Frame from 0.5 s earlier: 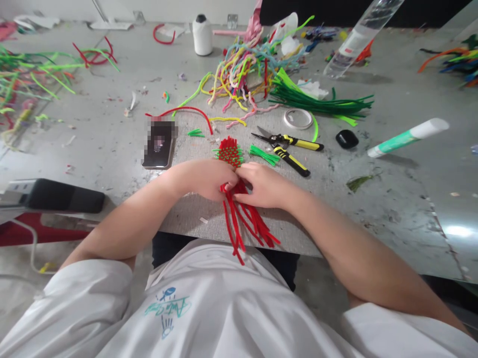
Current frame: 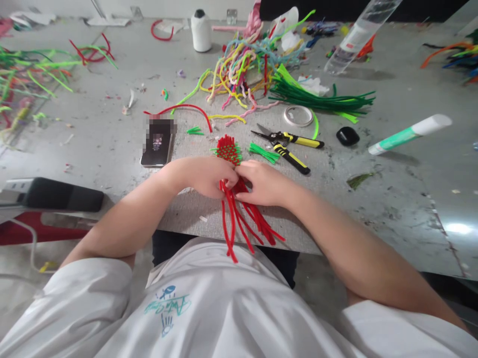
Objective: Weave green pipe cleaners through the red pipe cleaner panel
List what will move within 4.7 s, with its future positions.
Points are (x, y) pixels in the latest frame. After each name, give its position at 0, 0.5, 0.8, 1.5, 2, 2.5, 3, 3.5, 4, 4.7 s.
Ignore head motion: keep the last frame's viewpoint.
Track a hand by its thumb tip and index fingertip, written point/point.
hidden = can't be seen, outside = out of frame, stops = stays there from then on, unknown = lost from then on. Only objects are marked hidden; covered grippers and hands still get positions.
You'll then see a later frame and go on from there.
left hand: (220, 192)/(221, 196) (225, 189)/(222, 192) (222, 191)/(224, 196) (223, 188)/(225, 195) (227, 186)/(228, 191) (227, 184)/(232, 186) (226, 186)/(232, 193) (226, 184)/(233, 192) (234, 181)/(235, 191) (234, 182)/(233, 189)
right hand: (234, 194)/(235, 187) (233, 194)/(233, 186) (232, 194)/(236, 188) (239, 190)/(240, 189) (233, 192)/(236, 186) (242, 188)/(241, 185) (244, 189)/(242, 187) (245, 187)/(243, 186) (236, 188)/(243, 185) (232, 196)/(241, 194)

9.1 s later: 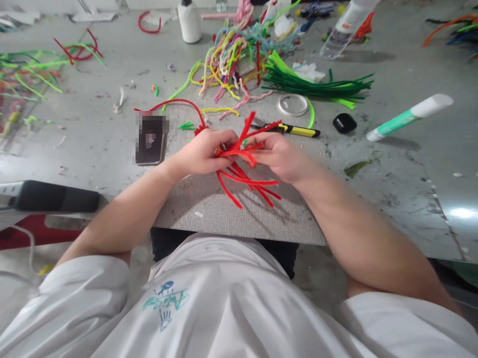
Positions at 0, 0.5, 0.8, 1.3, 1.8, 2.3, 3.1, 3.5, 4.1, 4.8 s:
red and green woven pipe cleaner panel: (221, 157) (205, 136) (221, 150) (221, 152) (223, 155) (228, 155) (224, 153) (225, 155) (231, 154) (229, 152)
left hand: (232, 160)/(230, 156) (212, 98)/(222, 123) (230, 112)/(232, 131) (239, 128)/(233, 145) (245, 134)/(244, 147) (248, 166)/(237, 158) (248, 130)/(233, 141) (241, 130)/(233, 142) (244, 137)/(235, 142) (242, 180)/(232, 181)
right hand: (232, 156)/(247, 155) (239, 144)/(250, 151) (212, 167)/(234, 160) (215, 166)/(233, 155) (239, 156)/(241, 159) (241, 150)/(235, 150) (221, 172)/(219, 167) (223, 172)/(220, 172) (229, 172)/(217, 169) (266, 123)/(276, 137)

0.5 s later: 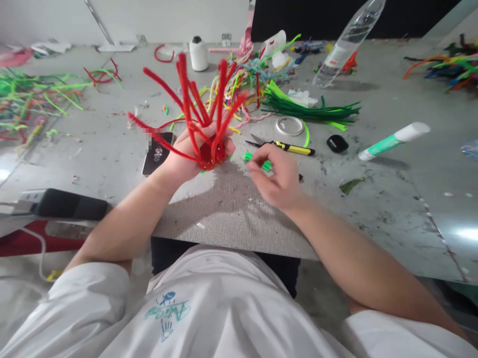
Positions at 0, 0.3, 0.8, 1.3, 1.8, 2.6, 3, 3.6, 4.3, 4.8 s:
red and green woven pipe cleaner panel: (211, 153) (225, 166) (225, 168) (227, 171) (231, 171) (227, 169) (228, 170) (234, 170) (231, 167) (229, 164)
left hand: (219, 122)/(226, 142) (234, 135)/(235, 150) (242, 149)/(235, 162) (246, 156)/(246, 165) (249, 182)/(239, 174) (249, 151)/(236, 159) (243, 151)/(236, 159) (245, 156)/(237, 160) (243, 193)/(234, 194) (237, 191)/(235, 190)
right hand: (241, 162)/(251, 168) (216, 181)/(236, 175) (219, 180)/(236, 170) (241, 172)/(243, 174) (243, 167)/(237, 166) (224, 185)/(222, 181) (226, 185)/(223, 185) (232, 186)/(221, 183) (265, 143)/(275, 155) (256, 165)/(257, 167)

